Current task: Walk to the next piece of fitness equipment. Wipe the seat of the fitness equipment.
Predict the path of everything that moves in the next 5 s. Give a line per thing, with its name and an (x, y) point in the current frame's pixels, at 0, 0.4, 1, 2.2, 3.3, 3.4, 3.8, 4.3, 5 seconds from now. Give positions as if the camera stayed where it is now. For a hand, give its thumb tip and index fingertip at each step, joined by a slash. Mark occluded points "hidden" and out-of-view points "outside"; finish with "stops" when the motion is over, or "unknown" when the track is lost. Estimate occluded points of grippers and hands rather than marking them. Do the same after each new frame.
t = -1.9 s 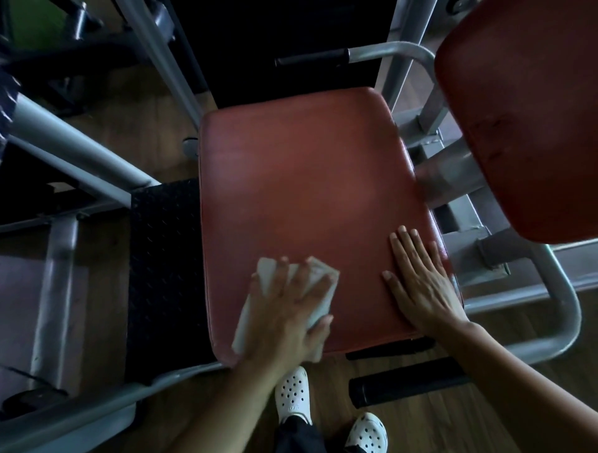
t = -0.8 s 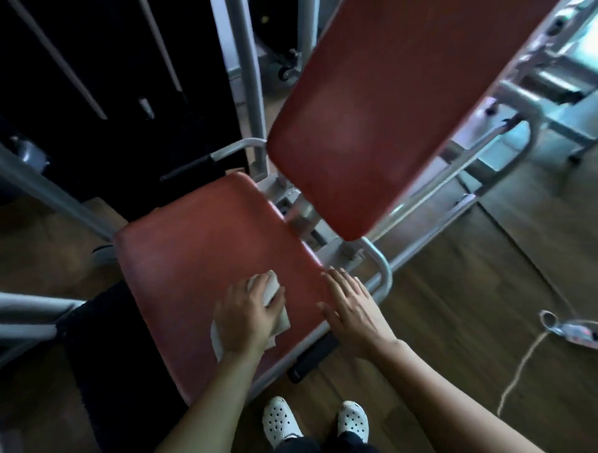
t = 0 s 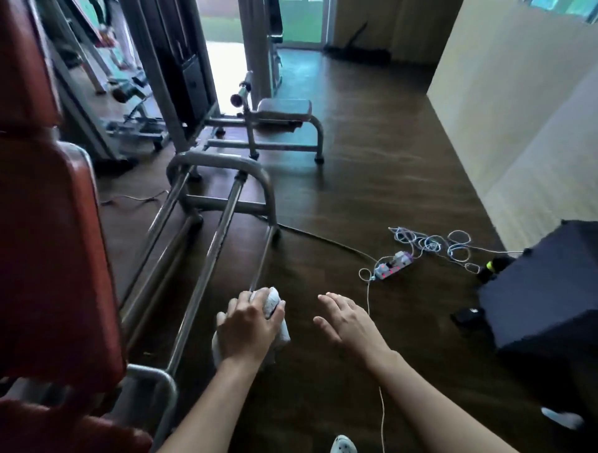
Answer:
white cleaning cloth: (254, 327) (305, 245) (292, 128) (301, 54) (275, 86) (272, 90) (269, 105) stops
left hand: (282, 308)/(268, 298) (326, 231)/(314, 224) (308, 119)/(302, 118) (310, 47)/(305, 50) (276, 82)/(271, 84) (274, 86)/(268, 88) (273, 102)/(265, 102) stops
right hand: (314, 315)/(319, 295) (350, 236)/(353, 222) (327, 117)/(331, 123) (320, 54)/(323, 54) (284, 79)/(283, 82) (281, 84)/(280, 87) (276, 99)/(270, 99) (277, 102)/(271, 100) (283, 101)/(278, 99)

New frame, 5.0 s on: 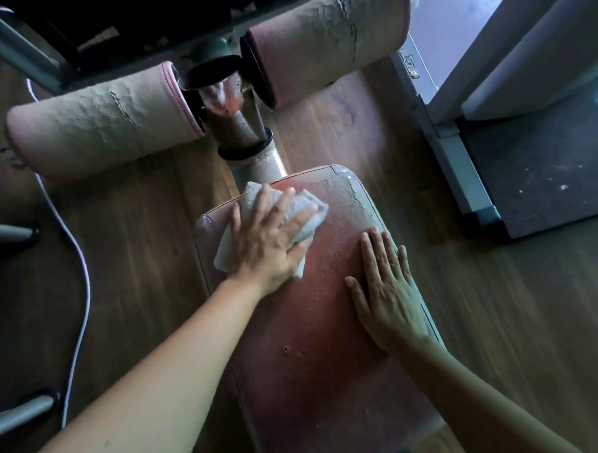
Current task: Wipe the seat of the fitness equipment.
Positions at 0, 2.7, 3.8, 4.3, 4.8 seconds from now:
white cleaning cloth: (270, 230) (328, 259) (371, 311) (349, 405) (347, 413)
left hand: (307, 234)/(310, 204) (369, 256)/(367, 229) (260, 283)/(244, 247) (251, 365)/(239, 318) (382, 411)/(368, 357)
right hand: (350, 273)/(366, 234) (399, 351)/(415, 310) (336, 330)/(355, 283) (310, 439)/(318, 378) (415, 391)/(421, 342)

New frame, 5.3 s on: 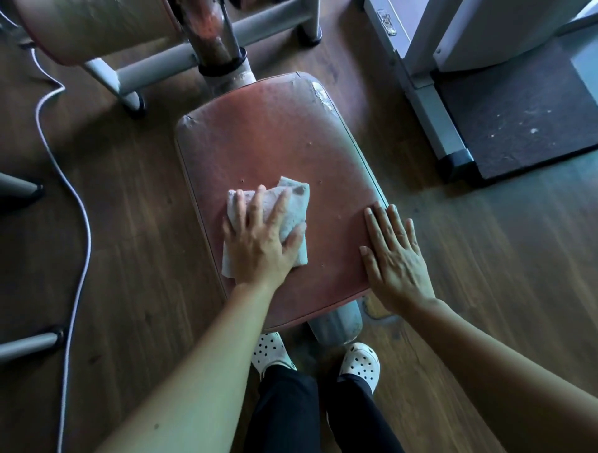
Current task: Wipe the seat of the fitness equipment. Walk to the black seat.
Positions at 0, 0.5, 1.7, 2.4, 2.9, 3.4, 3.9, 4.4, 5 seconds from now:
white cleaning cloth: (266, 227) (260, 263) outside hidden hidden hidden hidden hidden hidden
left hand: (303, 224)/(283, 194) (298, 246)/(272, 225) outside unknown
right hand: (364, 245)/(369, 209) (370, 249)/(379, 213) outside unknown

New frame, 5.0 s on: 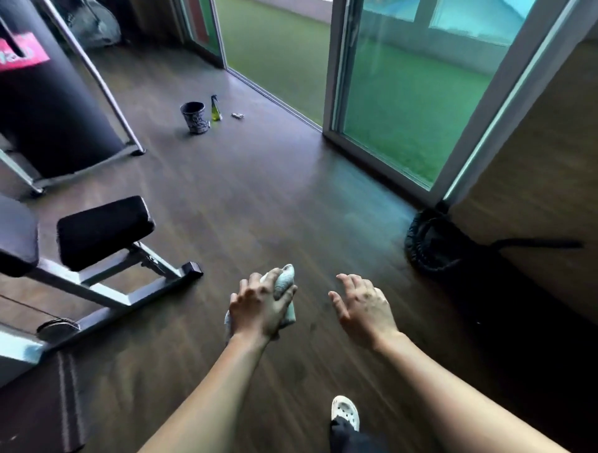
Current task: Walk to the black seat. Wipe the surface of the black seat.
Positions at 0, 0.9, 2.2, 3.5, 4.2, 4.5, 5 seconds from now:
white cleaning cloth: (265, 303) (143, 197) (82, 221) (75, 236) (82, 240) (100, 225) (107, 209)
left hand: (294, 288)/(278, 267) (157, 181)/(144, 178) (99, 213)/(85, 207) (88, 228)/(76, 225) (91, 233)/(80, 231) (113, 217)/(108, 212) (114, 200)/(110, 198)
right hand: (331, 292)/(339, 274) (175, 172)/(185, 174) (108, 208)/(109, 200) (114, 210)/(114, 200) (126, 210)/(125, 200) (129, 209)/(128, 199) (133, 204)/(132, 196)

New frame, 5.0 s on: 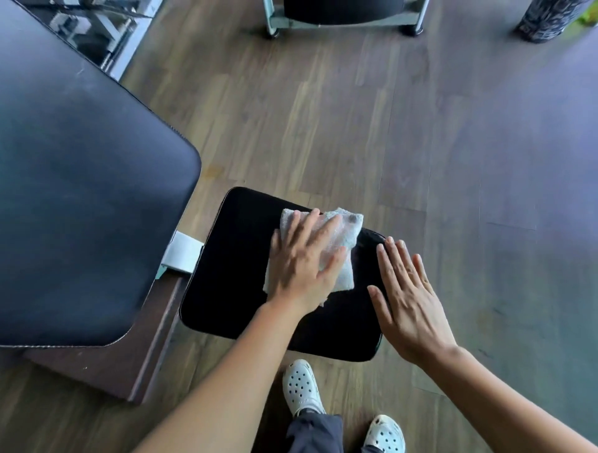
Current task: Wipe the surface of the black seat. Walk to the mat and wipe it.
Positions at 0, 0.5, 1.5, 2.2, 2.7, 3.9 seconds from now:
white cleaning cloth: (316, 252) (313, 255) (362, 298) (336, 274) (375, 280) hidden
left hand: (342, 247)/(336, 216) (243, 241)/(231, 215) (249, 261)/(237, 231) (244, 262)/(237, 231) (264, 258)/(260, 233) unknown
right hand: (372, 283)/(383, 244) (273, 263)/(287, 227) (323, 303)/(339, 263) (296, 269)/(316, 243) (362, 264)/(382, 243) unknown

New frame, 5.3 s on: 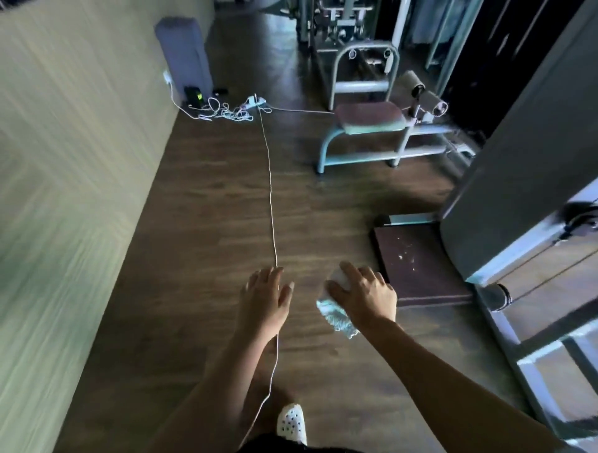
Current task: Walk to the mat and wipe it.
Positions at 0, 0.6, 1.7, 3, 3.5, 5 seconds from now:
white cleaning cloth: (340, 303) (294, 149) (262, 29) outside outside (176, 12)
left hand: (289, 283)/(281, 276) (260, 134)/(254, 136) (244, 24)/(242, 22) outside outside (178, 3)/(177, 7)
right hand: (327, 285)/(339, 268) (286, 139)/(292, 133) (258, 21)/(264, 22) outside outside (175, 9)/(170, 14)

